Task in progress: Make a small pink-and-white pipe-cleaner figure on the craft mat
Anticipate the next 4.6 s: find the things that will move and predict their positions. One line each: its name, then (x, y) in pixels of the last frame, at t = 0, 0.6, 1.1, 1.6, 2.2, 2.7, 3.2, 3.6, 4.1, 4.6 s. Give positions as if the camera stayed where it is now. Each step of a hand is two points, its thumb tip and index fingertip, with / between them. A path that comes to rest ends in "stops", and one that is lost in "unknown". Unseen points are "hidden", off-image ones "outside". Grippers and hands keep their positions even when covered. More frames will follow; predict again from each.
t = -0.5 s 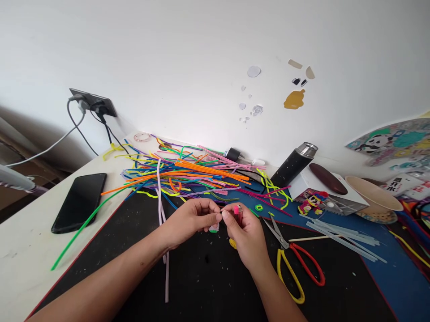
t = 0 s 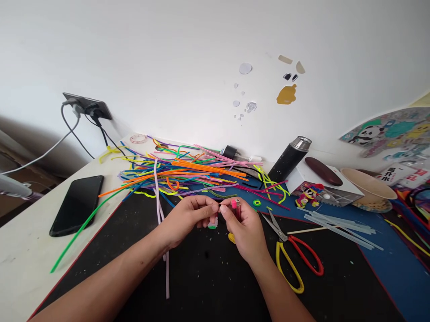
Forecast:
left hand: (221, 204)/(215, 217) (221, 202)/(212, 215) (220, 199)/(212, 214) (215, 192)/(214, 205) (221, 199)/(216, 204) (220, 208)/(218, 206) (217, 204)/(215, 206) (217, 206)/(216, 207) (219, 209)/(219, 205) (217, 205)/(216, 203)
right hand: (222, 205)/(221, 209) (221, 206)/(220, 210) (221, 205)/(222, 211) (227, 200)/(227, 208) (226, 201)/(225, 208) (223, 204)/(223, 210) (227, 201)/(225, 207) (224, 204)/(221, 207) (226, 202)/(225, 208) (229, 199)/(228, 205)

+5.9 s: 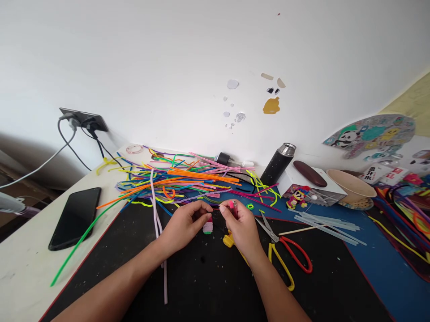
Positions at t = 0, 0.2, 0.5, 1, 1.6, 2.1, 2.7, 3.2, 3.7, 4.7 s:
pink-red lighter: (233, 207) (233, 208) (233, 208) (232, 207) (231, 207) (230, 208) (226, 211) (229, 210) (226, 211) (215, 266)
left hand: (212, 214)/(212, 213) (212, 214)/(212, 214) (212, 215)/(212, 214) (211, 216)/(213, 215) (211, 218)/(214, 218) (211, 211)/(212, 210) (212, 212)/(211, 215) (211, 210)/(209, 214) (211, 212)/(210, 216) (207, 206)/(204, 211)
right hand: (221, 204)/(221, 210) (221, 205)/(221, 210) (221, 205)/(220, 211) (221, 205)/(221, 211) (221, 205)/(220, 211) (218, 207)/(219, 212) (215, 209)/(215, 215) (217, 208)/(216, 213) (215, 211)/(215, 215) (210, 272)/(207, 271)

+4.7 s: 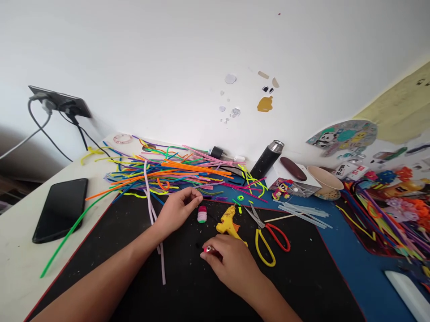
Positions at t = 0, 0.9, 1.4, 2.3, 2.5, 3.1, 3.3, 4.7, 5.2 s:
pink-red lighter: (209, 250) (206, 259) stops
scissors with red and yellow handles: (262, 225) (262, 225) (262, 225) (268, 221) (247, 219) (210, 212) (211, 208) (203, 213) (205, 214)
thin black pipe-cleaner piece: (204, 199) (202, 196) (202, 198) (200, 192) (200, 192) (193, 183) (193, 182) (195, 187) (194, 188)
left hand: (204, 197)/(200, 201) (201, 195)/(198, 201) (203, 196)/(198, 202) (201, 190)/(197, 197) (200, 189)/(197, 196) (193, 181)/(191, 190) (192, 180)/(191, 188) (194, 187)/(192, 192) (193, 189)/(192, 194)
right hand: (205, 255)/(203, 254) (237, 238)/(234, 229) (270, 246)/(269, 230) (279, 236)/(265, 222) (255, 232)/(240, 225) (228, 218)/(204, 218) (231, 215)/(206, 215) (198, 220)/(196, 216) (196, 223)/(199, 219)

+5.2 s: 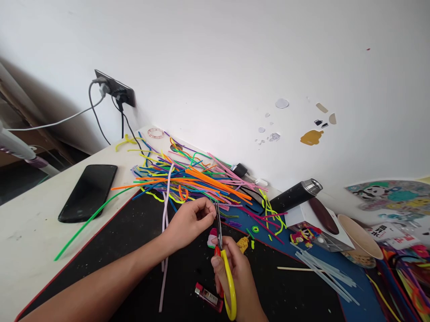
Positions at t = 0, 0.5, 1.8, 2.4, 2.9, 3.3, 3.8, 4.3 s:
scissors with red and yellow handles: (221, 247) (221, 247) (221, 248) (221, 248) (221, 249) (238, 245) (277, 267) (278, 277)
thin black pipe-cleaner piece: (216, 213) (216, 214) (217, 214) (217, 216) (217, 216) (221, 218) stops
left hand: (215, 215)/(212, 218) (215, 215)/(212, 217) (222, 215)/(214, 217) (220, 216)/(214, 218) (220, 216)/(214, 219) (226, 215)/(216, 221) (227, 217)/(219, 226) (225, 215)/(218, 225)
right hand: (210, 255)/(210, 245) (210, 251)/(210, 245) (212, 253)/(210, 243) (209, 250)/(210, 251) (209, 245)/(210, 254) (229, 240)/(223, 247) (272, 272)/(273, 262) (279, 272)/(275, 266)

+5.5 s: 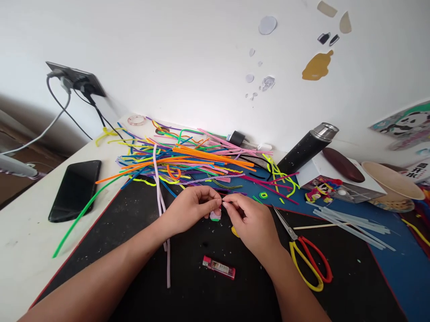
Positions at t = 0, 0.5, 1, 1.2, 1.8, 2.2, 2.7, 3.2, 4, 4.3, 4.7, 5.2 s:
thin black pipe-cleaner piece: (222, 201) (226, 201) (225, 203) (226, 199) (225, 201) (227, 200) (230, 199) (228, 201) (205, 228) stops
small black pipe-cleaner piece: (205, 245) (205, 245) (205, 245) (205, 245) (205, 245) (205, 245) (205, 245) (208, 227) (212, 195) (212, 195) (214, 197) (218, 199)
left hand: (225, 201)/(221, 208) (228, 205)/(223, 202) (227, 203)/(222, 207) (223, 201)/(221, 206) (222, 202)/(221, 206) (223, 199)/(223, 197) (214, 218)/(212, 218) (201, 245)/(205, 247) (215, 199)/(207, 196) (214, 198)/(208, 194) (214, 201)/(210, 196) (217, 204)/(212, 197)
right hand: (228, 202)/(222, 203) (233, 203)/(227, 204) (230, 205)/(224, 207) (235, 202)/(229, 202) (231, 203)/(226, 205) (232, 203)/(229, 208) (235, 201)/(232, 206) (234, 203)/(231, 209) (213, 226)/(210, 232) (211, 224)/(207, 228) (226, 207)/(220, 206) (226, 206)/(221, 203)

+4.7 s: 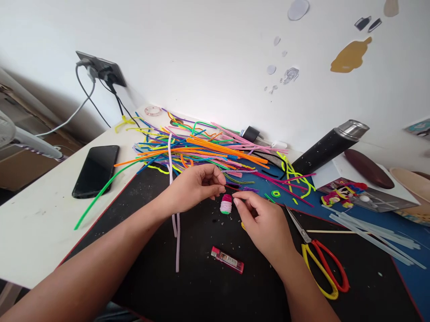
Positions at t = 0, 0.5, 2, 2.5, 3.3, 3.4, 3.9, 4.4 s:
pink-red lighter: (228, 260) (228, 260) (228, 260) (228, 260) (228, 260) (228, 260) (223, 257) (219, 251)
small black pipe-cleaner piece: (227, 188) (231, 191) (234, 198) (235, 200) (232, 186) (231, 185) (227, 188) (227, 185)
left hand: (227, 191)/(223, 187) (230, 195)/(225, 188) (233, 201)/(231, 203) (237, 201)/(231, 204) (232, 191)/(225, 191) (231, 189)/(224, 190) (231, 192)/(224, 192) (229, 188)/(223, 189)
right hand: (238, 200)/(232, 198) (238, 198)/(233, 195) (238, 200)/(235, 205) (237, 200)/(234, 207) (254, 188)/(249, 192) (254, 194)/(250, 198) (223, 265)/(222, 256) (218, 261)/(224, 266)

